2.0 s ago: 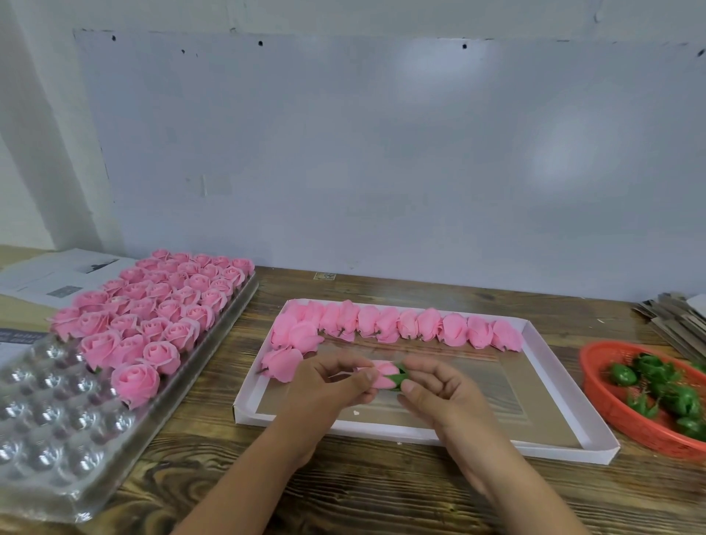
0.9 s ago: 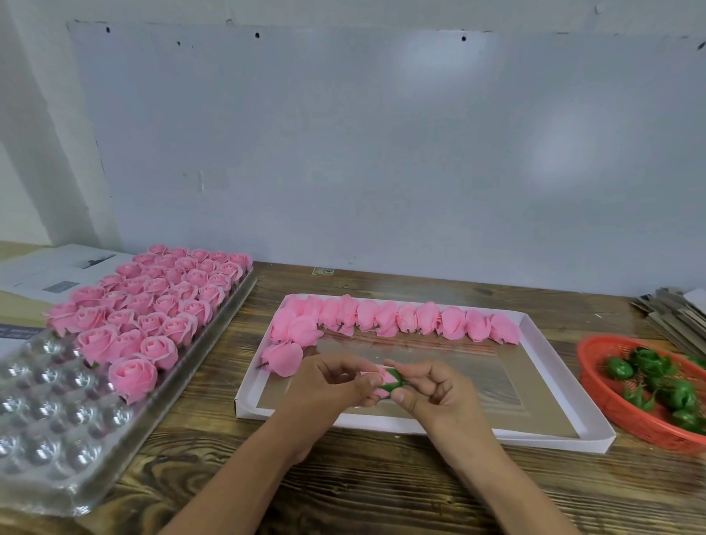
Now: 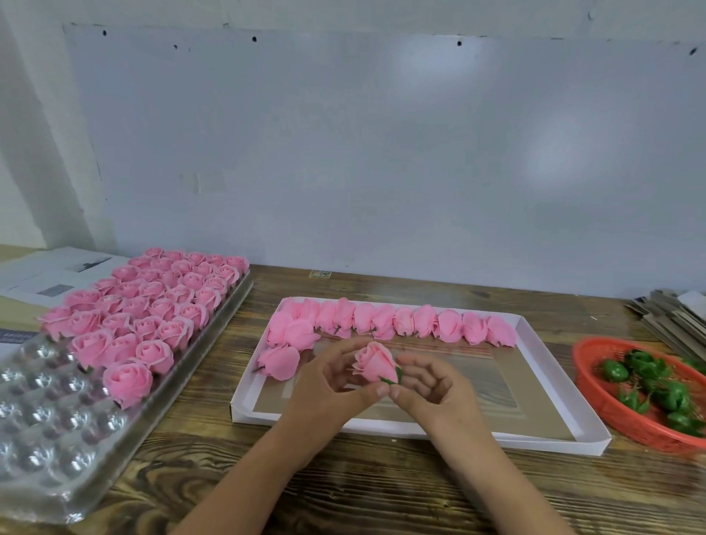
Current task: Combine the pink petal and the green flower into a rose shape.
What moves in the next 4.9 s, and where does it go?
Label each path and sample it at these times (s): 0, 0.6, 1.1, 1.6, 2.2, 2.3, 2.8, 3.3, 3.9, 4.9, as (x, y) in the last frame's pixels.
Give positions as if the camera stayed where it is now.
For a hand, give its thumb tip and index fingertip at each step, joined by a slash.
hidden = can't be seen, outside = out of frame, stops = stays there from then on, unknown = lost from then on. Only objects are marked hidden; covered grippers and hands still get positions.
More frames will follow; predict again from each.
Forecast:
pink rose with green sepal: (376, 363) (391, 372) (387, 373) (386, 369) (375, 389) (382, 386) (390, 393) (374, 386) (381, 394) (381, 389)
left hand: (391, 384)/(380, 340) (392, 391)/(390, 342) (385, 383)/(393, 346) (391, 378)/(393, 349) (402, 400)/(400, 364) (405, 408)/(399, 356) (403, 396)/(403, 353) (397, 395)/(399, 360) (388, 369)/(404, 361) (409, 412)/(405, 356)
right hand: (385, 392)/(392, 361) (375, 398)/(366, 383) (392, 398)/(369, 386) (376, 401)/(378, 370) (369, 413)/(360, 383) (374, 417)/(370, 376) (369, 410)/(366, 386) (372, 410)/(365, 389) (367, 409)/(365, 389) (383, 411)/(369, 387)

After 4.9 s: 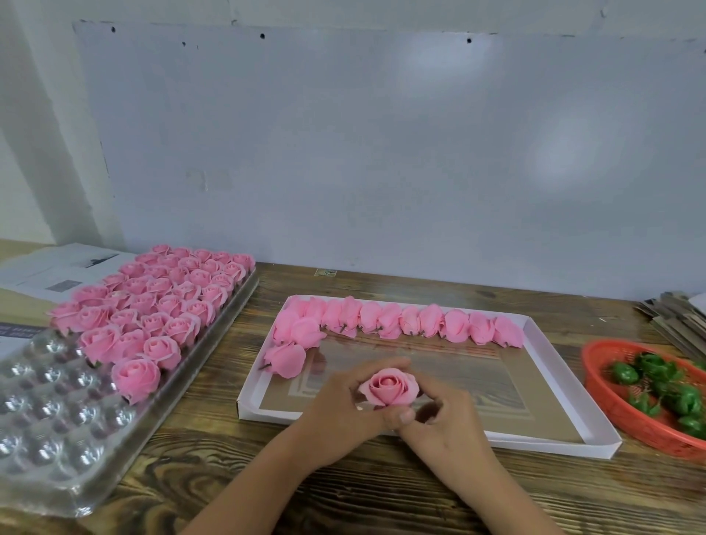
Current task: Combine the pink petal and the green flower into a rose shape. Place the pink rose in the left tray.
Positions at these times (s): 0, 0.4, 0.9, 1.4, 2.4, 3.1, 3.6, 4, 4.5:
pink rose with green sepal: (389, 388) (377, 395) (378, 395) (385, 379) (64, 355) (102, 372) (102, 371) (105, 376) (108, 379)
left hand: (417, 412)/(413, 356) (413, 397)/(419, 376) (410, 394)/(415, 370) (404, 404)/(396, 349) (82, 384)/(80, 325) (92, 405)/(126, 332) (112, 393)/(128, 323) (86, 390)/(137, 329) (79, 377)/(145, 325)
right hand: (391, 411)/(377, 387) (373, 421)/(374, 409) (373, 418)/(372, 403) (375, 408)/(381, 385) (395, 391)/(407, 356) (405, 390)/(407, 358) stops

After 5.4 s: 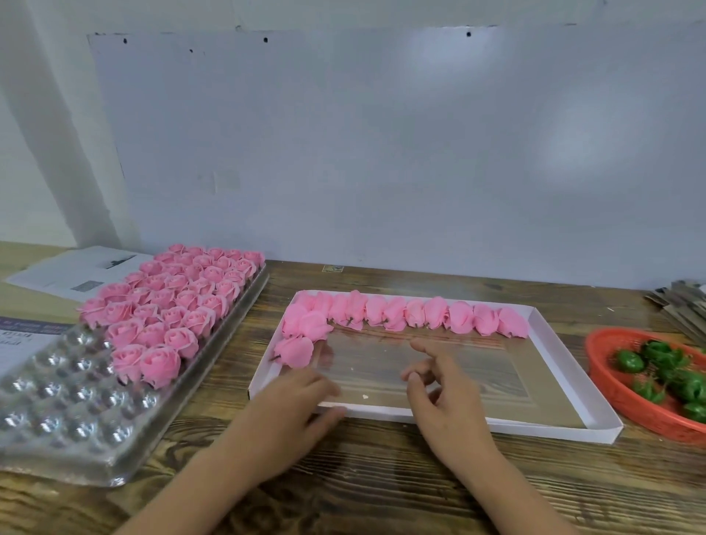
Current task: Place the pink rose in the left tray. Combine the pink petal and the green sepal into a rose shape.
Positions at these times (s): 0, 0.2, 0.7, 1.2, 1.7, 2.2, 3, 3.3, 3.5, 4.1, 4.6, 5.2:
pink petal bud: (513, 322) (513, 322) (513, 322) (503, 315) (511, 307) (440, 327) (392, 346) (380, 342) (378, 343) (375, 359) (408, 345) (385, 364)
left hand: (344, 405)/(341, 391) (371, 419)/(362, 416) (368, 414)/(361, 418) (366, 418)/(358, 420) (367, 417)/(360, 418) (369, 415)/(364, 417) (432, 360)/(431, 355) (428, 350)/(426, 352) (428, 347)/(424, 348) (413, 339)/(426, 349) (422, 350)/(408, 319) (418, 350)/(418, 361)
right hand: (410, 377)/(407, 346) (411, 376)/(405, 347) (514, 333)/(513, 336) (501, 325)/(505, 336) (517, 306)/(511, 327) (445, 341)/(440, 354) (404, 364)/(390, 347) (398, 370)/(388, 350) (404, 359)/(388, 354) (386, 370)/(376, 367) (421, 351)/(398, 353) (391, 366)/(368, 370)

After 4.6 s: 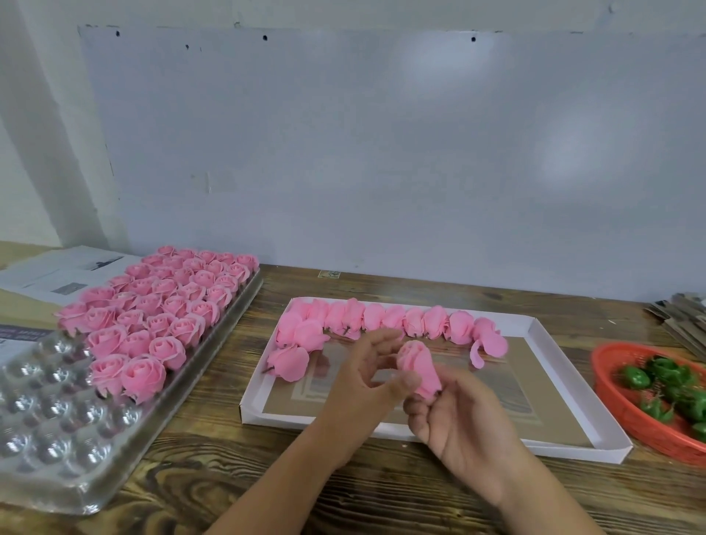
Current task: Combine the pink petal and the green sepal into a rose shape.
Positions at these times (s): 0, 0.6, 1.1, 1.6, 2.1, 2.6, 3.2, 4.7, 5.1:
pink petal bud: (418, 368) (391, 389) (384, 398) (387, 394) (382, 398) (382, 403) (412, 390) (407, 383) (410, 380)
left hand: (428, 369)/(411, 333) (422, 368)/(422, 378) (415, 359)/(407, 367) (403, 351)/(398, 369) (388, 347)/(391, 348) (385, 349)/(385, 344) (426, 394)/(422, 368) (415, 381)/(417, 360) (409, 373)/(415, 357)
right hand: (425, 368)/(400, 369) (393, 384)/(368, 388) (388, 384)/(358, 414) (375, 396)/(372, 395) (368, 404)/(372, 389) (369, 400)/(366, 420) (422, 363)/(401, 410) (417, 375)/(411, 364) (428, 368)/(418, 354)

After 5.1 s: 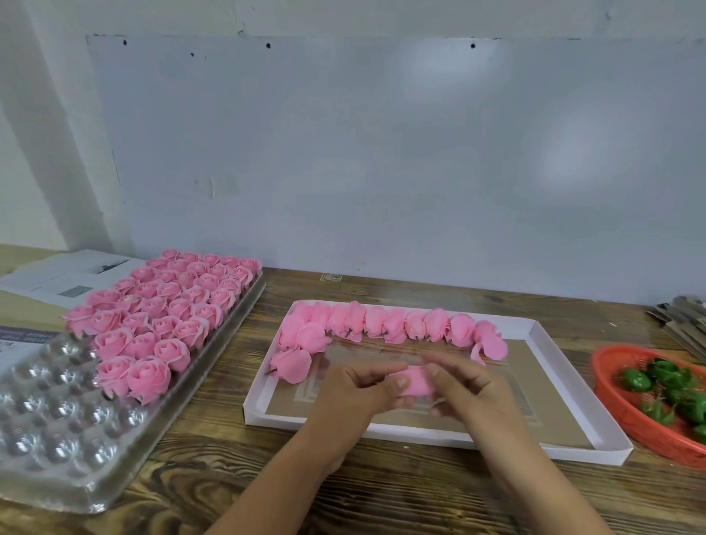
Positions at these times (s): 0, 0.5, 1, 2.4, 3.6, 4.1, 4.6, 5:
pink petal bud: (411, 382) (410, 377) (410, 378) (409, 378) (408, 381) (399, 377) (401, 375) (398, 371)
left hand: (410, 374)/(416, 359) (401, 371)/(409, 354) (401, 370)/(410, 353) (401, 370)/(407, 353) (402, 376)/(408, 362) (400, 373)/(403, 360) (395, 373)/(400, 358) (391, 368)/(398, 356)
right hand: (429, 370)/(419, 356) (639, 395)/(634, 388) (661, 400)/(654, 390) (648, 337)/(655, 381) (431, 379)/(411, 359) (413, 380)/(413, 355) (417, 383)/(418, 358) (422, 379)/(416, 356)

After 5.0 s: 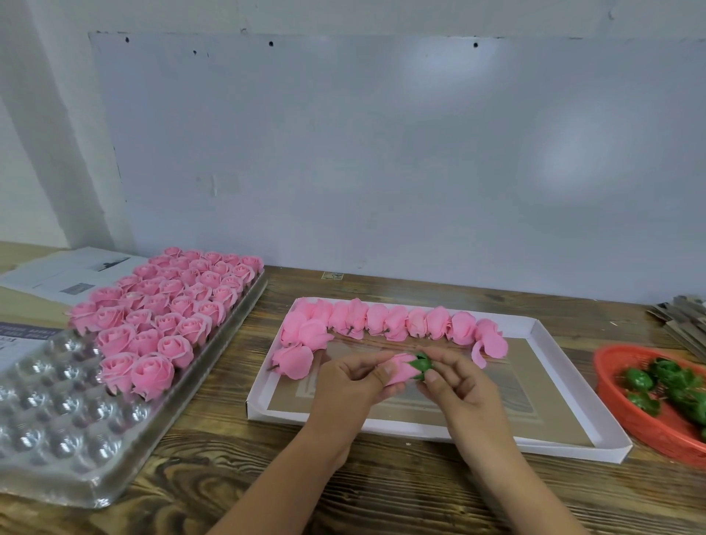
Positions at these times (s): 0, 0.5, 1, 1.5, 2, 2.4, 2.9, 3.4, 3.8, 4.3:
pink petal bud: (400, 368) (402, 375) (401, 381) (405, 366) (404, 373) (410, 374) (399, 389) (408, 386) (406, 387) (399, 400)
green plastic sepal: (420, 366) (416, 371) (418, 378) (424, 385) (425, 389) hidden hidden hidden hidden hidden
left hand: (394, 365)/(400, 353) (399, 370)/(404, 357) (402, 376)/(407, 364) (420, 376)/(407, 338) (424, 393)/(393, 316) (426, 397)/(393, 318) (424, 386)/(429, 369) (430, 375)/(431, 352) (443, 415)/(428, 348) (427, 384)/(437, 380)
right hand: (425, 376)/(419, 353) (420, 383)/(414, 360) (419, 390)/(414, 365) (404, 394)/(408, 367) (413, 397)/(404, 370) (406, 404)/(397, 383) (402, 417)/(389, 398) (397, 414)/(401, 383) (408, 413)/(400, 374) (397, 414)/(397, 397)

